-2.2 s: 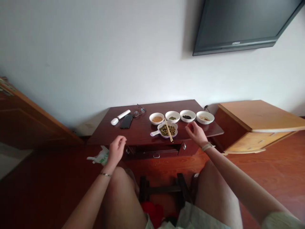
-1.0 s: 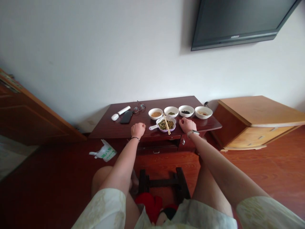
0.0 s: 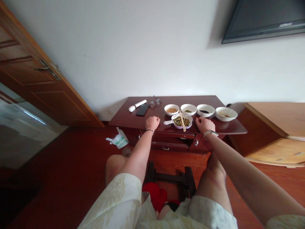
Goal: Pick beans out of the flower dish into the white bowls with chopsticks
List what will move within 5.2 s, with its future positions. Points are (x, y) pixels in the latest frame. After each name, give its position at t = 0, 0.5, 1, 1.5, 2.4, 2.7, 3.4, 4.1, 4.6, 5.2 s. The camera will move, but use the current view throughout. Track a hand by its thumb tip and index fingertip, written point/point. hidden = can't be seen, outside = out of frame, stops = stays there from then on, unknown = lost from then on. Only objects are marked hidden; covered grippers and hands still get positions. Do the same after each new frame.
wooden chopsticks: (183, 122) (183, 122) (183, 122) (183, 122) (182, 124) (203, 111) (204, 117) stops
right hand: (197, 120)/(199, 122) (197, 120)/(199, 123) (195, 121)/(199, 122) (197, 117)/(199, 119) (182, 121)/(179, 122) (197, 110)/(194, 110) (203, 110)/(201, 116) (199, 113)/(197, 116) stops

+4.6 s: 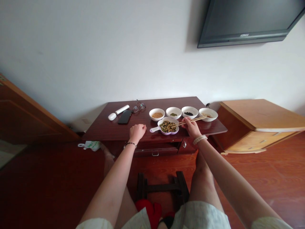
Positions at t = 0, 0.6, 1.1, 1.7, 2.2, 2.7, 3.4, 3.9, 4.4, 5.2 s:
wooden chopsticks: (190, 121) (190, 121) (190, 121) (189, 121) (189, 121) (189, 120) (189, 121) (184, 116) (176, 116) (175, 114)
left hand: (145, 126)/(143, 130) (145, 126)/(143, 131) (145, 126)/(143, 131) (146, 126)/(143, 131) (148, 127)/(142, 130) (147, 128)/(142, 129) (146, 125)/(143, 131) (146, 124)/(143, 129) (152, 123)/(150, 128) (153, 125)/(151, 129)
right hand: (185, 118)/(183, 122) (185, 118)/(183, 122) (185, 118)/(183, 122) (185, 118)/(183, 122) (183, 117)/(181, 123) (185, 117)/(182, 122) (185, 117)/(181, 122) (179, 110)/(177, 117) (169, 111)/(170, 117) (169, 110)/(169, 117)

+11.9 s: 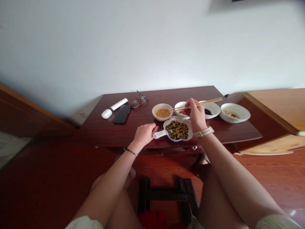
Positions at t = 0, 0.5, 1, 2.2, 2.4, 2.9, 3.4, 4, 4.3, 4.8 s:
wooden chopsticks: (196, 105) (208, 113) (213, 123) (209, 123) (211, 123) (211, 123) (216, 124) (210, 123) stops
dark wooden stool frame: (166, 194) (166, 194) (166, 194) (166, 194) (166, 194) (170, 191) (173, 189) (177, 185) (174, 184) (165, 181)
left hand: (157, 128)/(154, 132) (158, 128)/(154, 132) (157, 127)/(154, 131) (157, 127)/(154, 131) (151, 125)/(148, 130) unknown
right hand: (190, 98)/(187, 106) (205, 104)/(202, 113) (214, 115)/(207, 123) (209, 115)/(203, 123) (209, 115)/(203, 123) (210, 116)/(204, 124) (211, 116)/(204, 124) (210, 115)/(204, 123) stops

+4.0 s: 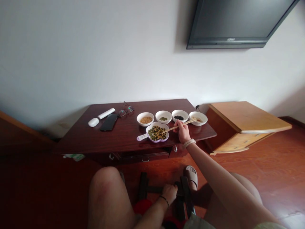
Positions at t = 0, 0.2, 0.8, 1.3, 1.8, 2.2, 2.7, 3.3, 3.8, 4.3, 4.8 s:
wooden chopsticks: (179, 126) (178, 127) (179, 126) (180, 126) (179, 125) (180, 126) (179, 126) (178, 125) (177, 125) (177, 123) (171, 115)
dark wooden stool frame: (163, 190) (161, 189) (151, 186) (159, 182) (155, 180) (151, 178) (155, 176) stops
left hand: (180, 198)/(177, 192) (174, 195)/(171, 188) (171, 192)/(170, 185) (175, 187)/(173, 182) unknown
right hand: (178, 120)/(176, 127) (177, 120)/(176, 127) (177, 120)/(176, 127) (178, 120)/(177, 127) (177, 120)/(176, 126) (178, 120)/(177, 127) (177, 120)/(176, 126) (177, 120)/(175, 127) (175, 120)/(174, 127) (174, 118)/(173, 125) (165, 113)/(164, 119)

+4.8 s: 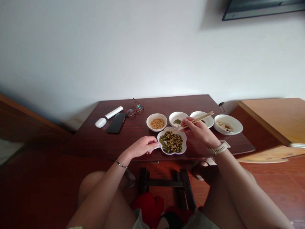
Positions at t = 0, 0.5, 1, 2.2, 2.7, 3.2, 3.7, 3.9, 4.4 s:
wooden chopsticks: (193, 122) (185, 117) (181, 118) (180, 119) (180, 118) (178, 119) (181, 117) (179, 119) (179, 120)
right hand: (184, 119)/(182, 126) (178, 114)/(178, 123) (174, 114)/(175, 125) (172, 116)/(174, 126) (172, 116)/(173, 126) (171, 117)/(173, 127) (174, 114)/(175, 125) (172, 116)/(174, 126) (171, 117)/(173, 127)

